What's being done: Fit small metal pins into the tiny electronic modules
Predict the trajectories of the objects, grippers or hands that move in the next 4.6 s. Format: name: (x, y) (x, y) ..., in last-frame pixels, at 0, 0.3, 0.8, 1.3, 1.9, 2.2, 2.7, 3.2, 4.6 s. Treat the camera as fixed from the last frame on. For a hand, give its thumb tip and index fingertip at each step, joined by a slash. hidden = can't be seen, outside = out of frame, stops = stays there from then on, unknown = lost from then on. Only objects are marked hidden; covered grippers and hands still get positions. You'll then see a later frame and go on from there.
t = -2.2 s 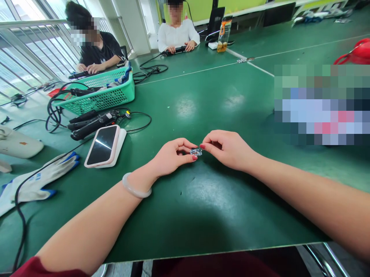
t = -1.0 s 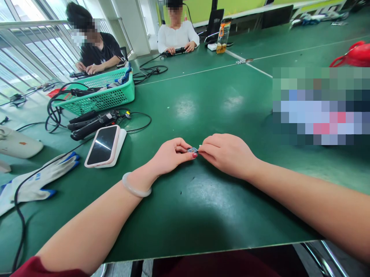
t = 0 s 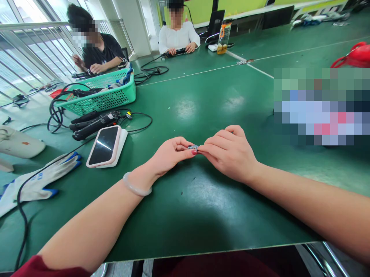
left hand: (198, 153)/(193, 149) (196, 149)/(193, 145) (196, 151)/(198, 143) (196, 153)/(197, 144) (197, 157)/(197, 149) (199, 160)/(197, 153) (197, 157)/(196, 149) (197, 153)/(202, 145) (142, 136)/(144, 136)
right hand: (202, 149)/(200, 151) (204, 147)/(202, 145) (202, 151)/(205, 154) (201, 155)/(203, 155) (209, 144)/(208, 149) (201, 149)/(198, 154) (198, 151)/(198, 150) (192, 154)/(198, 153) (203, 147)/(199, 150)

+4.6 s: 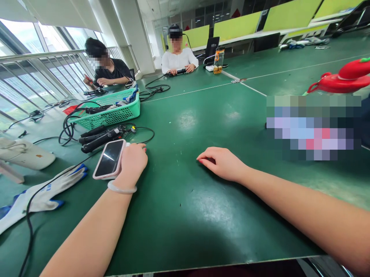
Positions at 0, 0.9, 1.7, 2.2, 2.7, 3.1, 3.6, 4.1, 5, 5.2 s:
tiny electronic module: hidden hidden (189, 158) (194, 161) (196, 164) (194, 165) (190, 160) stops
left hand: (146, 149)/(148, 149) (185, 156)/(190, 153) (190, 163)/(193, 152) (194, 166)/(198, 154) (196, 169)/(201, 155) (198, 172)/(202, 153) (192, 165)/(197, 155) (189, 160)/(193, 154) stops
right hand: (201, 161)/(198, 163) (196, 168)/(192, 163) (200, 159)/(197, 162) (198, 160)/(199, 162) (197, 160)/(202, 164) (195, 162)/(198, 165) (199, 158)/(197, 164) (202, 162)/(202, 167) (204, 163)/(202, 165) (201, 166)/(203, 168)

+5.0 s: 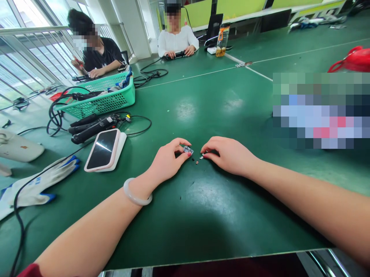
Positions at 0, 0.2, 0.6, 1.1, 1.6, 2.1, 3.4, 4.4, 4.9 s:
tiny electronic module: (188, 150) (188, 151) (192, 156) (192, 158) (190, 155) (192, 158) (193, 162) (191, 154) (191, 153)
left hand: (191, 153)/(190, 147) (190, 152)/(192, 146) (195, 161)/(194, 154) (198, 165)/(192, 156) (194, 162)/(189, 154) (196, 165)/(191, 156) (201, 170)/(193, 161) (198, 163)/(189, 153) (196, 160)/(188, 152)
right hand: (205, 154)/(203, 155) (202, 156)/(204, 159) (204, 153)/(204, 158) (198, 157)/(198, 158) (199, 160)/(200, 163) (203, 155)/(199, 160) (196, 158)/(199, 160) (196, 152)/(196, 153) (202, 155)/(196, 156)

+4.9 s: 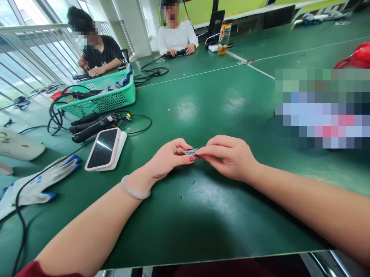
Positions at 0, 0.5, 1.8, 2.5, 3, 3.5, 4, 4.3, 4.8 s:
left hand: (196, 159)/(189, 151) (199, 165)/(192, 156) (199, 166)/(191, 156) (197, 156)/(199, 152) (143, 139)/(146, 135) (142, 135)/(142, 134) (170, 138)/(174, 137) (165, 131)/(169, 129) (160, 135)/(165, 135)
right hand: (203, 155)/(196, 155) (207, 152)/(208, 155) (201, 155)/(197, 153) (192, 161)/(198, 159) (207, 147)/(209, 151) (207, 147)/(207, 152) (203, 150)/(203, 153) stops

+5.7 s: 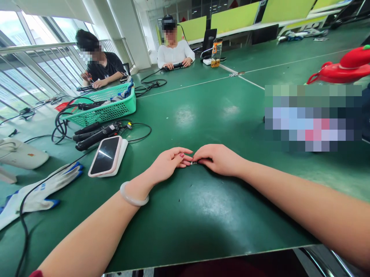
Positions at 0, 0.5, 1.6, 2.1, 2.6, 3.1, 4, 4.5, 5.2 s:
tiny electronic module: hidden hidden (190, 157) (189, 158) (190, 161) (183, 152) (187, 157) stops
left hand: (185, 154)/(192, 154) (182, 150)/(187, 155) (191, 162)/(195, 146) (192, 164)/(197, 146) (193, 166)/(199, 147) (185, 154)/(189, 140) (190, 162)/(190, 154) (193, 164)/(191, 156) (189, 162)/(187, 155)
right hand: (198, 161)/(191, 163) (195, 163)/(195, 165) (195, 155)/(193, 159) (194, 155)/(193, 159) (193, 156)/(193, 160) (194, 155)/(189, 158) (194, 156)/(192, 159) (195, 155)/(196, 158) (198, 160)/(198, 160)

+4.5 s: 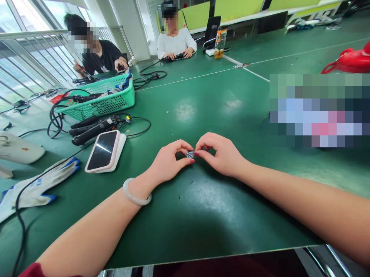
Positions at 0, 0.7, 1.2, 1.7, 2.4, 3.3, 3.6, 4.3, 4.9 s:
left hand: (195, 160)/(193, 152) (191, 158)/(189, 151) (193, 158)/(189, 151) (195, 160)/(189, 152) (196, 166)/(193, 156) (196, 166)/(193, 157) (197, 166)/(192, 157) stops
right hand: (198, 150)/(198, 154) (200, 156)/(200, 156) (197, 155)/(196, 154) (200, 153)/(196, 152) (205, 149)/(206, 154) (205, 148)/(203, 152) (205, 149)/(202, 154) (196, 157)/(195, 161) (197, 156)/(194, 161)

